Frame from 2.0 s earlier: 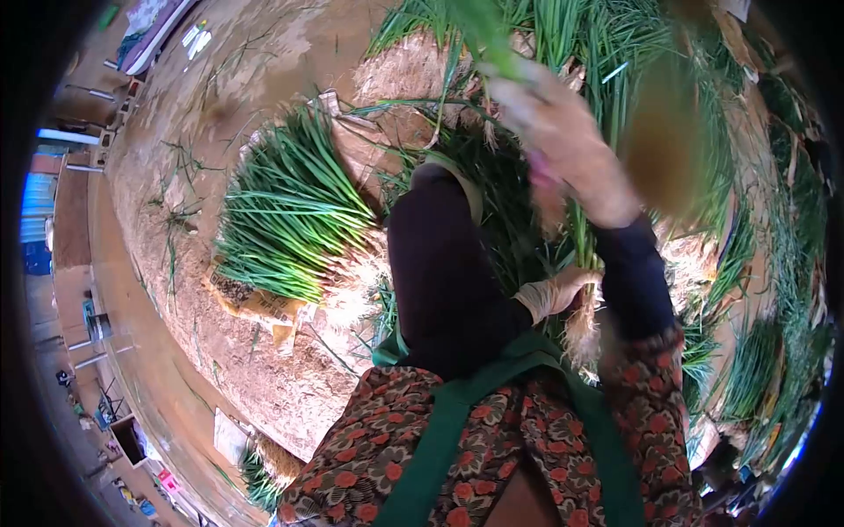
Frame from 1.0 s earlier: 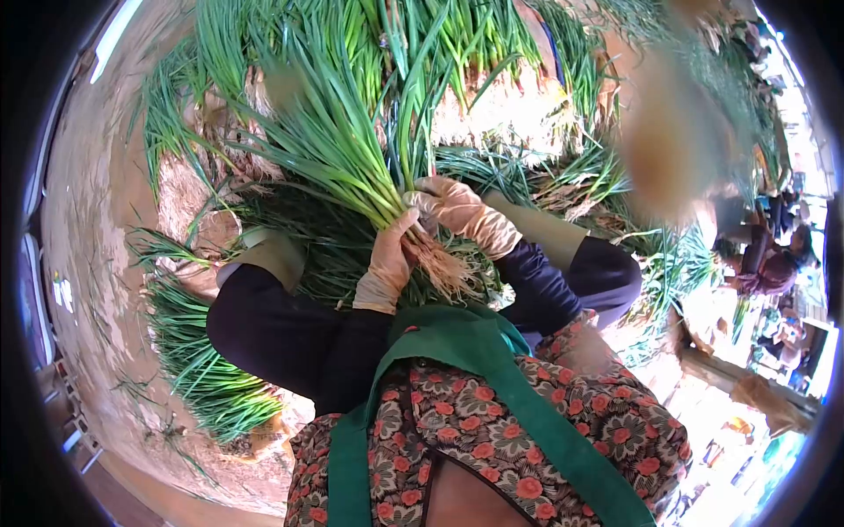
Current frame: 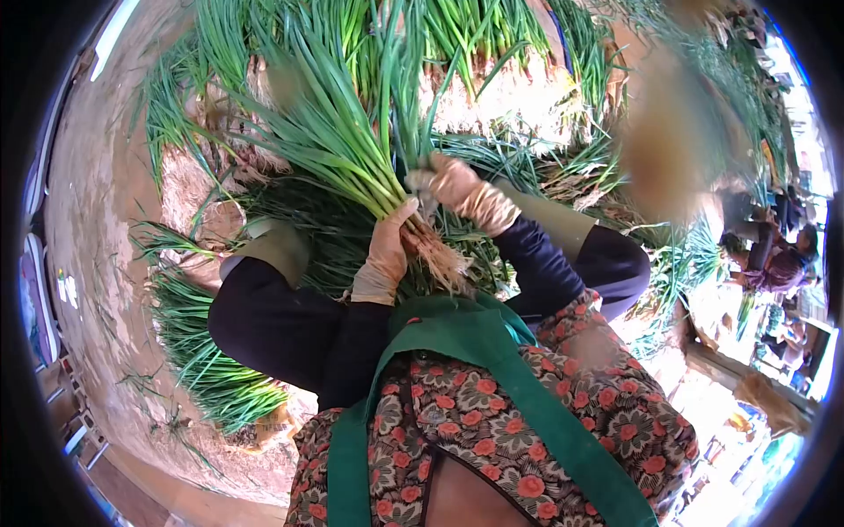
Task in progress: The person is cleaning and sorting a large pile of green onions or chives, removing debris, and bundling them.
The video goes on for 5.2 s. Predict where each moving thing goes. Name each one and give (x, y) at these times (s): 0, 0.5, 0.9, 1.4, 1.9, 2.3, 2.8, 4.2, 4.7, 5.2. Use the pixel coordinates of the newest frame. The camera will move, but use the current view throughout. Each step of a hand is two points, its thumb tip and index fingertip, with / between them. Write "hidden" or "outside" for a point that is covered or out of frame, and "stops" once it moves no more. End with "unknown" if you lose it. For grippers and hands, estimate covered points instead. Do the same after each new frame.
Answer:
thick bunch of green onions: (353, 158) (350, 160) (353, 148) (312, 137) (352, 128) (363, 137) (358, 138) (369, 142) (370, 145) (302, 124)
left hand: (410, 204)/(418, 201) (391, 200)/(408, 190) (400, 203)/(407, 202) (333, 204)/(359, 178) (400, 176)/(412, 174) (410, 190)/(415, 197) (401, 184)/(408, 185) (427, 202)/(423, 212) (417, 195)/(420, 200) (348, 165)/(373, 156)
right hand: (415, 172)/(415, 162) (468, 187)/(474, 175) (402, 166)/(407, 169) (462, 144)/(463, 140) (420, 217)/(411, 198) (418, 144)/(412, 147) (456, 224)/(464, 215) (390, 149)/(399, 133) (432, 137)/(420, 140) (482, 240)/(485, 230)

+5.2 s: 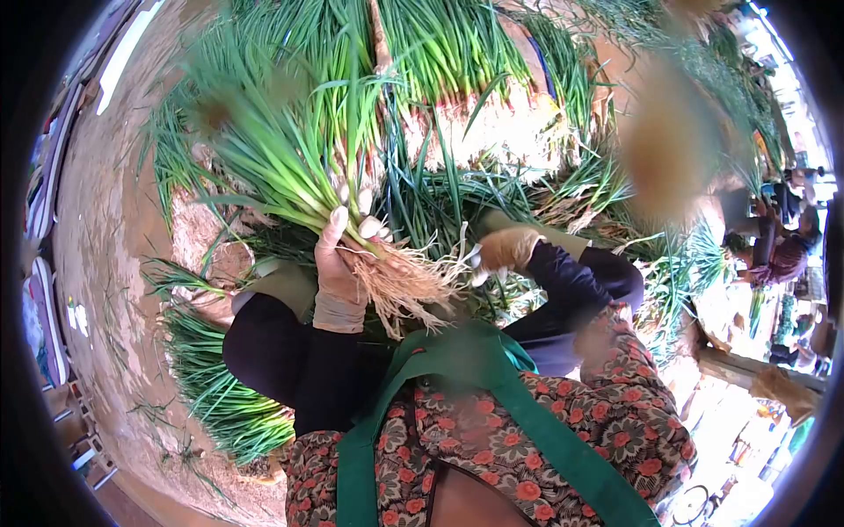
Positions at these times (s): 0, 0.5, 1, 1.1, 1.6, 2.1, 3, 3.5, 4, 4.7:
thick bunch of green onions: (297, 178) (316, 166) (342, 181) (348, 182) (339, 193) (339, 201) (351, 193) (356, 205) (318, 192) (296, 198)
left hand: (340, 212)/(362, 203) (367, 202)/(379, 197) (386, 222)/(396, 221) (398, 225)/(406, 226) (382, 228)/(395, 234) (376, 235)/(392, 237) (414, 248)/(416, 249) (396, 247)/(408, 246) (351, 238)/(370, 218) (329, 248)/(343, 236)
right hand: (475, 272)/(478, 262) (440, 139)/(446, 134) (427, 259)/(421, 257) (404, 209)/(404, 222) (436, 179)/(419, 185) (428, 197)/(427, 204) (401, 219)/(417, 201) (433, 218)/(428, 227) (441, 209)/(449, 209) (423, 230)/(421, 234)

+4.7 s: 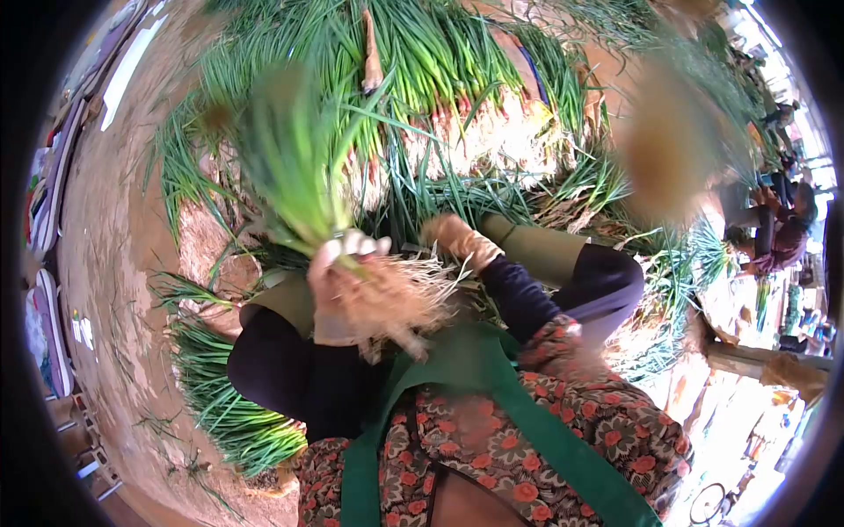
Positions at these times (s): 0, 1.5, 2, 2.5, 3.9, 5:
thick bunch of green onions: (306, 198) (312, 185) (329, 212) (318, 223) (320, 228) (343, 207)
left hand: (337, 244)/(351, 232) (344, 223)/(360, 211) (364, 243)/(381, 237) (354, 258)/(376, 258) (341, 263)/(358, 259) (371, 246)/(391, 242)
right hand: (426, 233)/(424, 238) (423, 121)/(417, 122) (415, 285)/(405, 276) (400, 191)/(394, 202) (377, 213)/(365, 216) (395, 200)/(389, 213)

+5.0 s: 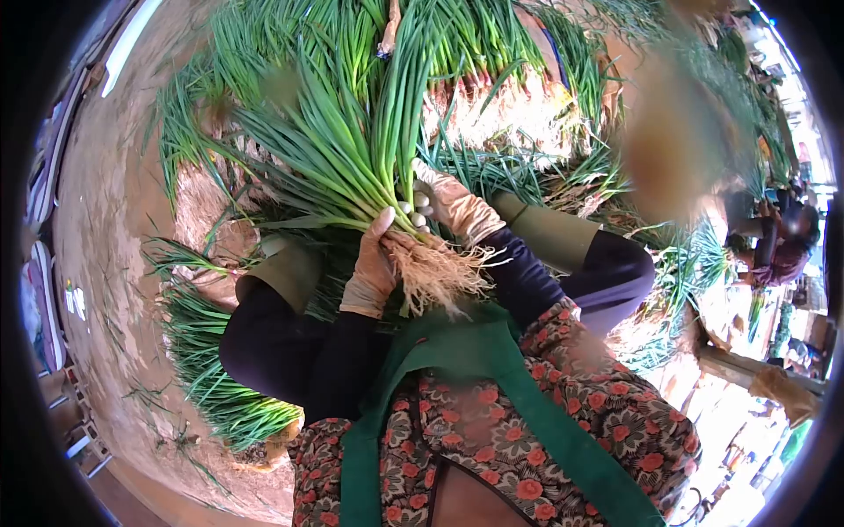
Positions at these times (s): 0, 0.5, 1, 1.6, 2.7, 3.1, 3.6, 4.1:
thick bunch of green onions: (359, 169) (316, 164) (331, 159) (363, 171) (358, 172) (367, 170) (348, 165) (352, 168)
left hand: (386, 212)/(407, 209) (314, 224)/(343, 197) (355, 197)/(391, 184) (393, 212)/(414, 214) (379, 213)/(410, 199) (387, 212)/(418, 205) (349, 214)/(392, 185) (376, 217)/(405, 209)
right hand: (414, 165)/(405, 180) (424, 184)/(418, 181) (440, 133)/(438, 120) (418, 180)/(425, 173) (417, 175)/(410, 185) (413, 169)/(415, 169) (533, 140)/(525, 138) (483, 176)/(475, 168)

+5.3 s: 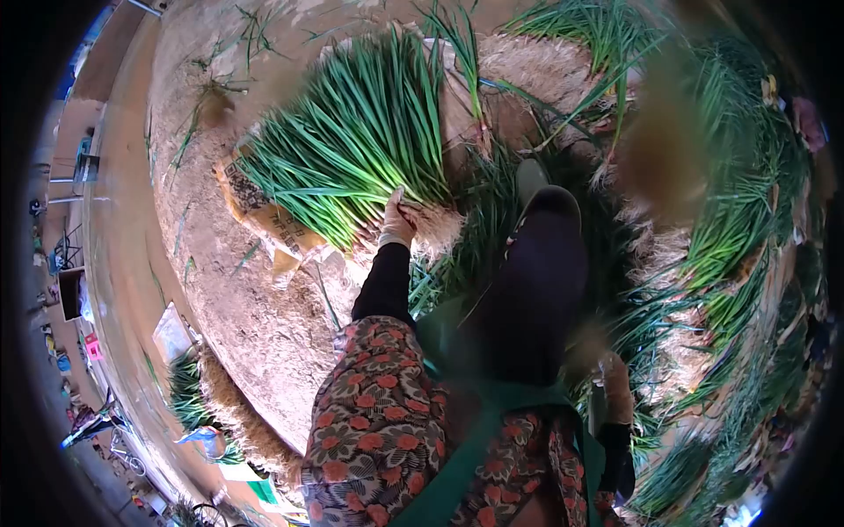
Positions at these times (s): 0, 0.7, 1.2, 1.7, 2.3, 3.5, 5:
thick bunch of green onions: (363, 165) (377, 142) hidden hidden hidden hidden hidden
large armful of untrimmed green onions: hidden (725, 314) (725, 314) (724, 313) (758, 320) (714, 253) (705, 254)
left hand: (399, 185)/(400, 194) (409, 219)/(414, 222) (431, 134)/(428, 125) (702, 342)/(697, 301) (761, 364)/(761, 358) (630, 357)/(639, 346) (652, 362)/(653, 367)
right hand: (604, 354)/(597, 353) (639, 348)/(640, 339) (576, 329)/(570, 311) (703, 348)/(703, 342) (727, 338)/(730, 334) (704, 306)/(699, 315) (685, 357)/(674, 360)

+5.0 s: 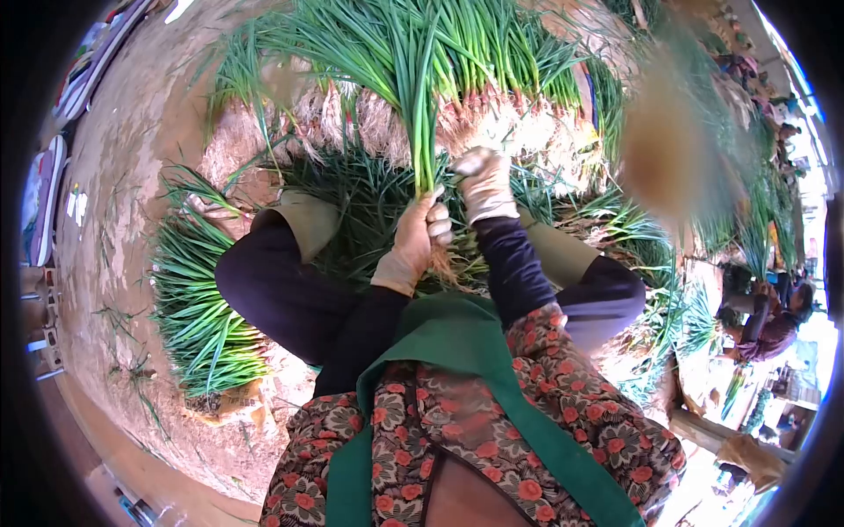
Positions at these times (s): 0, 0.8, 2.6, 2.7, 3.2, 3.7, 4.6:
small bunch of green onions: (422, 145) (410, 161) (337, 165) (332, 159) (343, 155) stops
left hand: (428, 191)/(443, 190) (427, 200)/(427, 196) (357, 176)/(363, 175) (358, 173)/(366, 173) (389, 172)/(389, 173) (367, 170)/(385, 166) (383, 169)/(388, 170)
right hand: (485, 141)/(481, 155) (445, 164)/(437, 165) (410, 177)/(411, 178) (406, 169)/(416, 157) (373, 159)/(386, 155) (422, 126)/(428, 124) (391, 142)/(402, 142)

